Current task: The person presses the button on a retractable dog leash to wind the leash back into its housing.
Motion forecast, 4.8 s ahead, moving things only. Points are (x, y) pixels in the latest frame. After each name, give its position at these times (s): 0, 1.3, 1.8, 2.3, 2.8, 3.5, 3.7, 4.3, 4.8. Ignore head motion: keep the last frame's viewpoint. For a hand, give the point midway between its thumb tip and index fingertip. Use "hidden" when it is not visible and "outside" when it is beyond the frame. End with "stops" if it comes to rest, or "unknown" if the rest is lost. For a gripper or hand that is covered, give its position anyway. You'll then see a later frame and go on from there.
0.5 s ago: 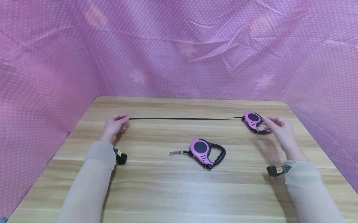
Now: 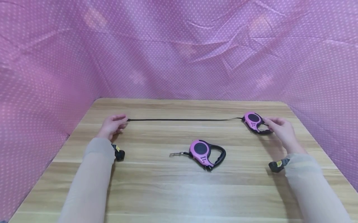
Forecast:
pink and black retractable dog leash: (254, 120) (254, 122) (253, 123) (253, 123) (255, 122) (256, 126) stops
left hand: (124, 117) (123, 124) (124, 125) (123, 119) (126, 114) (126, 116) (124, 116) (121, 115) (122, 114)
right hand: (261, 119) (249, 136) (247, 136) (245, 136) (246, 133) (246, 137) (248, 137) (252, 137) (254, 135)

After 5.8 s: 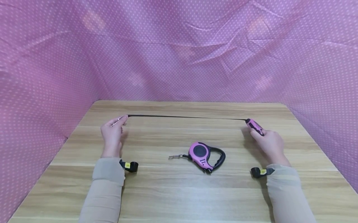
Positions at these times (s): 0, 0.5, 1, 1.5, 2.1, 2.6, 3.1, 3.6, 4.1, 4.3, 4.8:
pink and black retractable dog leash: (255, 126) (253, 127) (252, 127) (250, 126) (248, 125) (247, 124) (246, 123) (244, 121) (243, 121) (241, 121) (238, 121)
left hand: (124, 116) (125, 116) (127, 116) (129, 117) (131, 116) (132, 117) (133, 117) stops
right hand: (253, 136) (252, 137) (251, 137) (248, 136) (247, 135) (246, 135) (246, 134) (244, 131) (244, 131) (242, 132) (240, 132)

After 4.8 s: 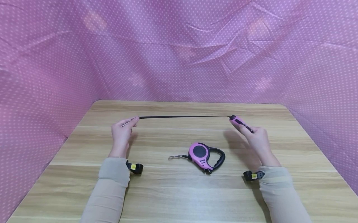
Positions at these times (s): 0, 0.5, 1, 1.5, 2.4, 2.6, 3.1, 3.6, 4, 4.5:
pink and black retractable dog leash: (238, 121) (237, 122) (235, 122) (234, 123) (230, 125) (230, 124) (228, 125) stops
left hand: (135, 118) (137, 118) (139, 118) (140, 118) (143, 119) (144, 119) (145, 119) (146, 120) stops
right hand: (240, 132) (238, 133) (236, 133) (237, 133) (232, 135) stops

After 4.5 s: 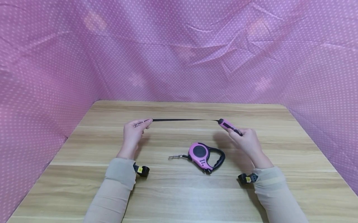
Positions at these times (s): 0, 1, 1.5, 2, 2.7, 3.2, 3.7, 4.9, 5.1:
pink and black retractable dog leash: (226, 126) (223, 126) (221, 127) (220, 128) (217, 129) (216, 130) (214, 130) (211, 132) (210, 132)
left hand: (149, 120) (153, 121) (154, 121) (155, 122) (157, 123) (159, 123) (161, 124) (165, 127) (166, 127)
right hand: (230, 136) (226, 138) (226, 139) (224, 140) (223, 141) (221, 142) (219, 142) (216, 144) (215, 145)

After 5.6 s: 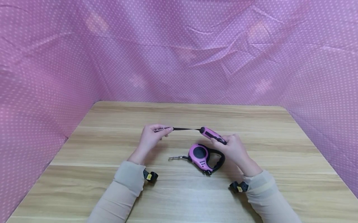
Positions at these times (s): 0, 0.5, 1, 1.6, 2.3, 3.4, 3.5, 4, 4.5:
pink and black retractable dog leash: (209, 134) (208, 135) (207, 136) (207, 136) (205, 137) stops
left hand: (169, 129) (171, 130) (172, 131) (174, 134) (176, 137) stops
right hand: (214, 146) (213, 147) (213, 148) (212, 148) (211, 150) (207, 152) stops

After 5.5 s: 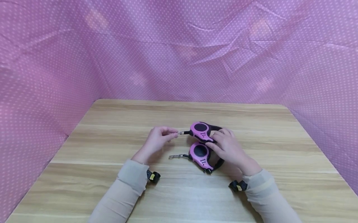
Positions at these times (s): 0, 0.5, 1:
left hand: (175, 134) (176, 136) (179, 142)

